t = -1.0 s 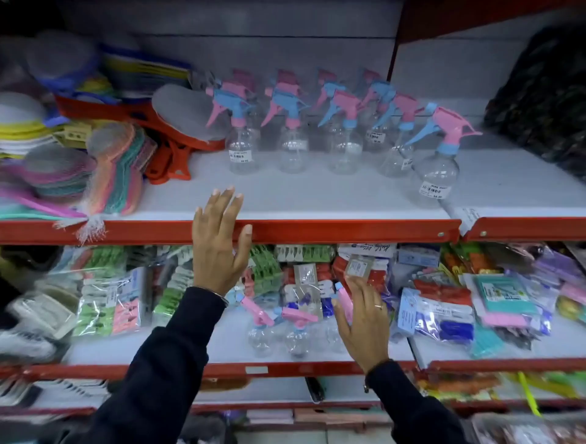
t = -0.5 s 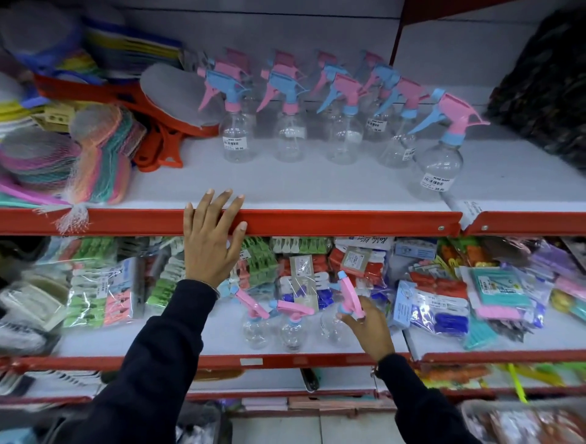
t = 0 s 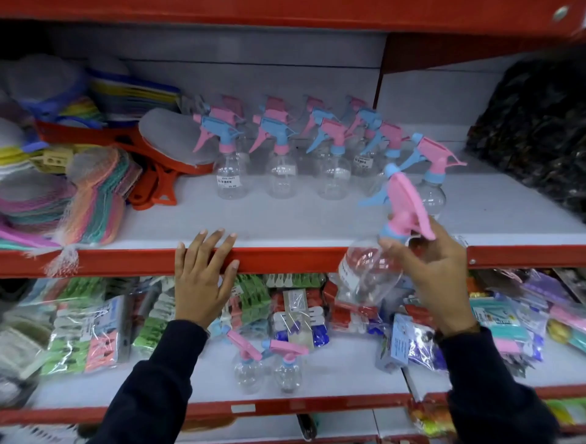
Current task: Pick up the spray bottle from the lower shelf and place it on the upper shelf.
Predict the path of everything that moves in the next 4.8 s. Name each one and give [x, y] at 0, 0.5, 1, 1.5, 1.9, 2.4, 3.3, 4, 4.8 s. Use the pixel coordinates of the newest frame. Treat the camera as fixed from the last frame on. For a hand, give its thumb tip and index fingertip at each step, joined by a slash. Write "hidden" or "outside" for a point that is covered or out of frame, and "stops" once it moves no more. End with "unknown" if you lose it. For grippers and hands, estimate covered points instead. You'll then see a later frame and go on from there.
clear spray bottle with pink head and blue trigger: [382, 245] [349, 189] stops
clear spray bottle with pink head and blue trigger: [288, 368] [288, 368] [288, 368] [288, 368] [288, 363] [299, 228] [270, 187] [248, 185] [248, 185]
clear spray bottle with pink head and blue trigger: [247, 364] [247, 364] [247, 364] [247, 364] [247, 364] [247, 364] [247, 364] [243, 357] [229, 230]
left hand: [234, 258]/[230, 235] [235, 257]/[231, 235] [234, 258]/[231, 234] [191, 255]/[183, 230] [191, 255]/[184, 231] [191, 253]/[185, 232] [191, 254]/[188, 232] [164, 256]/[160, 232] [164, 256]/[162, 231]
right hand: [385, 243]/[393, 222] [343, 178]/[354, 169] [351, 178]/[358, 169] [293, 329]/[296, 309] [291, 359]/[292, 343] [304, 220]/[316, 198] [271, 176]/[302, 155] [219, 354]/[239, 324] [204, 224]/[223, 202]

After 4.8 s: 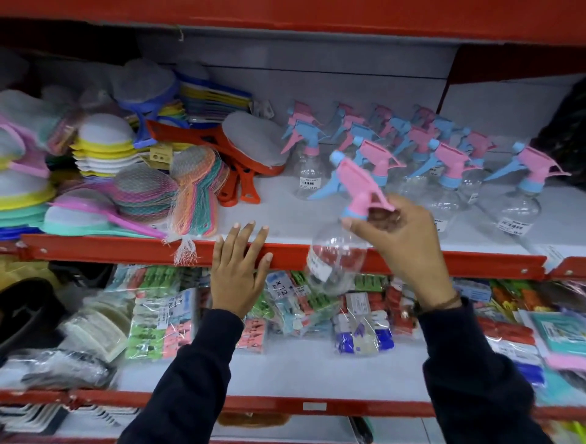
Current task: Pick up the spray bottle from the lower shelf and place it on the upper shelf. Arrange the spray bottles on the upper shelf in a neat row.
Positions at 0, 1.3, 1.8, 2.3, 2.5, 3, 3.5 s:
clear spray bottle with pink head and blue trigger: [376, 179] [376, 179] [376, 179] [377, 191] stops
clear spray bottle with pink head and blue trigger: [345, 229] [311, 190] stops
left hand: [266, 251]/[262, 228] [287, 217]/[280, 191] [291, 212]/[284, 188] [360, 221]/[351, 191] [362, 221]/[350, 193] [439, 226]/[419, 194] [452, 216]/[438, 190]
right hand: [344, 221]/[355, 202] [334, 188]/[328, 195] [351, 192]/[339, 203] [412, 187]/[386, 212] [419, 186]/[390, 211] [494, 193]/[461, 192] [544, 199]/[499, 195]

